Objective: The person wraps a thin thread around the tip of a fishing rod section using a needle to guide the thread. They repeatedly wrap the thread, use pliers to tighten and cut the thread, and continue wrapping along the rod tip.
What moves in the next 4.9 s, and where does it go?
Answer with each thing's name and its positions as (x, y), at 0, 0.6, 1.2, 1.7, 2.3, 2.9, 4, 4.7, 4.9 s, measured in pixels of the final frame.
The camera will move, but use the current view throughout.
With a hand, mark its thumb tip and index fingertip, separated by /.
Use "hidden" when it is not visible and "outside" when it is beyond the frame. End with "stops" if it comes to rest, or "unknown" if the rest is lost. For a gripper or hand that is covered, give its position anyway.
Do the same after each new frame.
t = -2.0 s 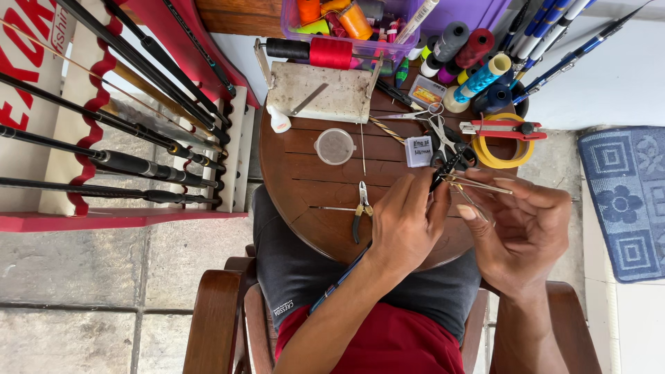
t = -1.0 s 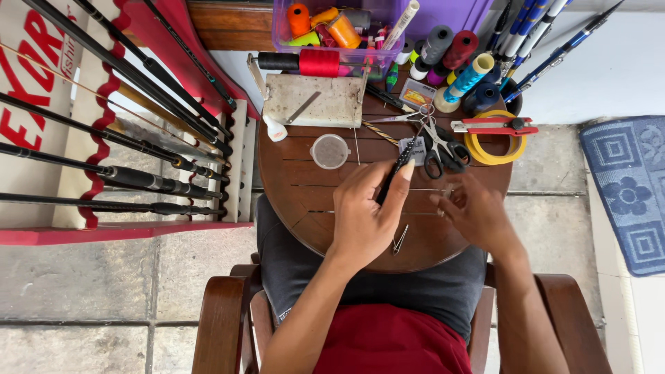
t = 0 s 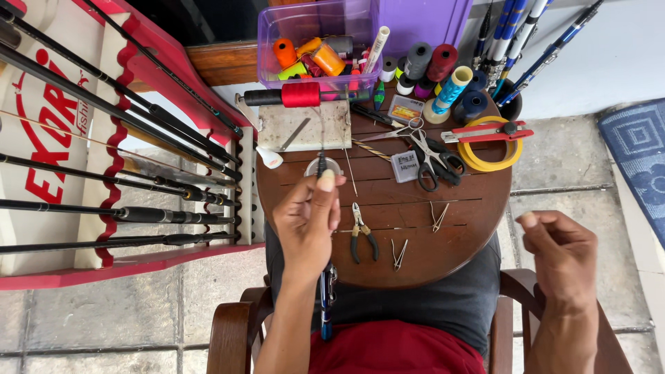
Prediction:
black and blue telescopic fishing rod: (324, 272) (317, 267) (382, 194) (309, 267) (384, 204) (366, 198) (373, 191) (368, 198) (371, 198)
left hand: (330, 188)/(342, 187) (301, 184)/(315, 189) (390, 202)/(399, 206) (294, 183)/(310, 185) (399, 203)/(393, 230) (383, 205)/(366, 205) (374, 204)/(384, 197) (389, 206)/(370, 197) (389, 208)/(369, 204)
right hand: (525, 221)/(519, 218) (552, 202)/(550, 215) (477, 181)/(464, 150) (531, 200)/(526, 207) (432, 213)/(414, 181) (483, 206)/(485, 212) (483, 222)/(484, 216) (520, 212)/(522, 203) (528, 212)/(529, 203)

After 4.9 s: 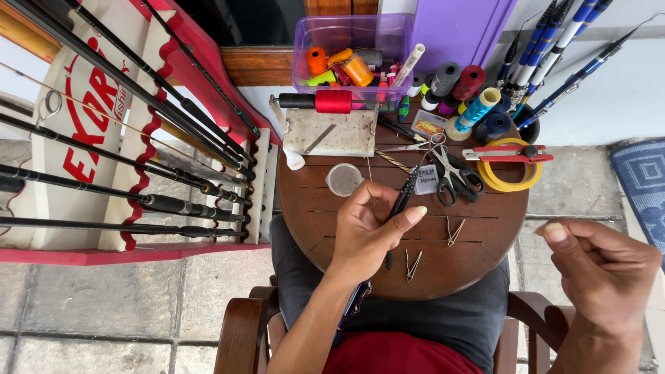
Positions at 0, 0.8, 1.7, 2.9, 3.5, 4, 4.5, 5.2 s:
black and blue telescopic fishing rod: (399, 204) (404, 200) (411, 203) (430, 206) (425, 216) (431, 216) (448, 226) (415, 206)
left hand: (417, 214)/(396, 209) (418, 210)/(407, 208) (421, 219)/(406, 214) (422, 223)/(435, 222) (431, 230)/(432, 217) (437, 236)/(432, 205) (445, 246)/(447, 217) (410, 219)/(414, 191)
right hand: (550, 231)/(551, 223) (597, 249)/(583, 246) (554, 228)/(553, 225) (520, 229)/(518, 227) (505, 228)/(503, 226) (495, 226)/(488, 221) (518, 196)/(500, 209) (466, 252)/(470, 240)

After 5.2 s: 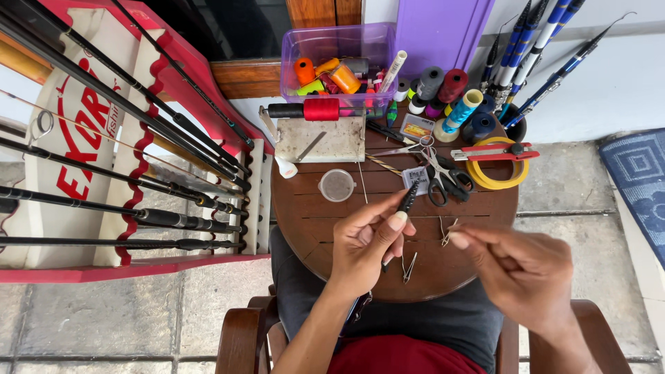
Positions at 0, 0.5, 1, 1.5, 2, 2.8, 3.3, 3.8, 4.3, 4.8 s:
black and blue telescopic fishing rod: (404, 206) (397, 210) (390, 208) (391, 232) (391, 231) (376, 252) (380, 239) (376, 248) (388, 229) (388, 234)
left hand: (399, 219)/(403, 191) (404, 224)/(390, 214) (397, 224)/(389, 210) (398, 206)/(416, 213) (401, 198)/(415, 212) (405, 220)/(400, 218) (392, 204)/(413, 206) (397, 211)/(391, 211) (393, 201)/(413, 208) (397, 198)/(413, 220)
right hand: (456, 249)/(458, 236) (490, 229)/(497, 224) (497, 226)/(502, 220) (497, 229)/(502, 221) (517, 245)/(526, 233) (500, 244)/(507, 227) (523, 238)/(533, 223) (525, 236)/(535, 224) (522, 237)/(533, 224) (515, 242)/(527, 227)

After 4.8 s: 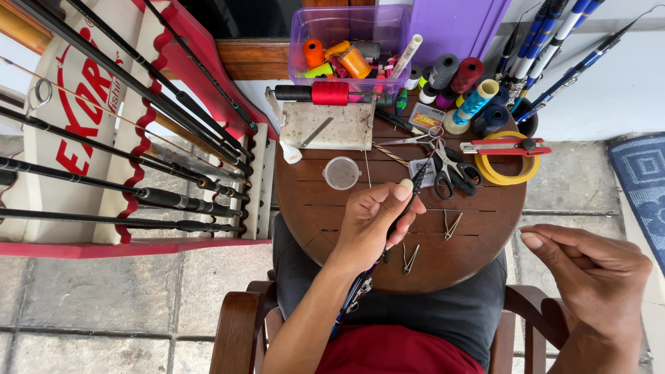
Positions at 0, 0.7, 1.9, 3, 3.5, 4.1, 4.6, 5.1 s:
black and blue telescopic fishing rod: (395, 225) (391, 226) (395, 201) (416, 190) (397, 223) (389, 223) (385, 239) (389, 241)
left hand: (406, 189)/(421, 213) (404, 190)/(418, 214) (406, 208)/(411, 204) (415, 207)/(426, 201) (406, 197)/(426, 202) (398, 195)/(420, 194) (411, 204)/(411, 203) (417, 212)/(412, 199)
right hand: (523, 240)/(537, 225) (547, 259)/(557, 239) (503, 255)/(508, 237) (544, 235)/(554, 223) (553, 234)/(565, 224) (562, 231)/(573, 222) (575, 231)/(583, 221) (562, 232)/(571, 221)

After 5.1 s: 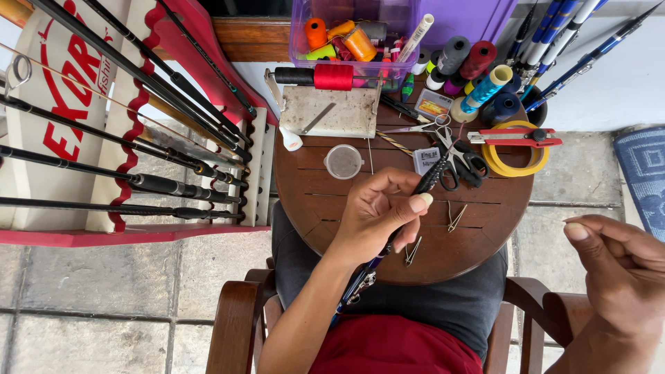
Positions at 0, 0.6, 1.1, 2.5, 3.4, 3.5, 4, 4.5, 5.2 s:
black and blue telescopic fishing rod: (394, 235) (430, 192) (404, 193) (300, 164) (318, 162) (325, 161) (369, 181) (378, 191) (376, 194)
long thin needle: (370, 157) hidden hidden (379, 174) (376, 171) (376, 172) (432, 204) (431, 218) (433, 222)
left hand: (423, 205)/(419, 191) (430, 206)/(445, 197) (430, 196)/(429, 194) (319, 155)/(319, 156) (340, 156)/(339, 155) (349, 156)/(347, 155) (392, 167)/(391, 176) (405, 174)/(394, 196) (400, 177)/(393, 194)
right hand: (571, 227)/(582, 216) (560, 226)/(573, 212) (526, 221)/(537, 209) (387, 181)/(388, 183) (382, 174)/(385, 177) (385, 175)/(385, 178) (451, 223)/(453, 220) (448, 229)/(455, 223) (450, 232)/(458, 225)

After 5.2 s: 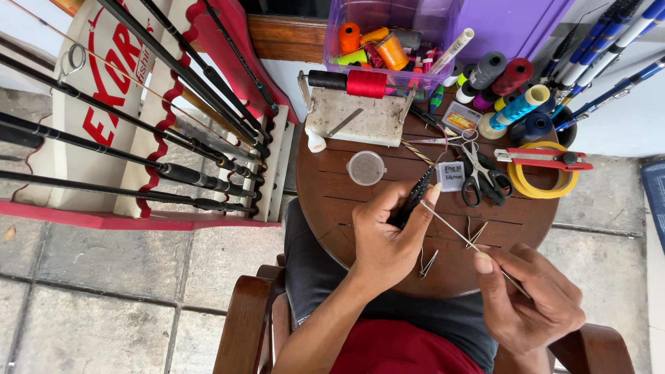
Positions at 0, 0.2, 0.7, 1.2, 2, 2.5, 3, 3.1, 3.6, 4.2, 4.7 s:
black and blue telescopic fishing rod: (407, 208) (398, 203) (332, 188) (337, 184) (389, 211) (388, 210) (346, 199) (346, 196) (364, 196) (415, 203) (450, 209)
long thin needle: (472, 245) (477, 242) (404, 183) (405, 185) (457, 244) (460, 245) (406, 160) (398, 168) (395, 157) (400, 170) (400, 170)
left hand: (435, 194)/(425, 209) (424, 190)/(421, 199) (352, 172)/(351, 173) (358, 169)/(355, 169) (418, 195)/(405, 218) (413, 197)/(405, 214) (369, 185)/(368, 186) (369, 184)/(368, 185) (391, 185)/(388, 184) (439, 195)/(439, 197) (471, 220)/(466, 201)
right hand: (479, 253)/(488, 247) (483, 250)/(488, 247) (406, 184)/(410, 186) (408, 185)/(411, 188) (465, 249)/(473, 244) (469, 252)/(479, 248) (405, 174)/(408, 174) (394, 168)/(399, 169) (388, 164)/(390, 163) (480, 203)/(443, 171) (496, 213)/(492, 215)

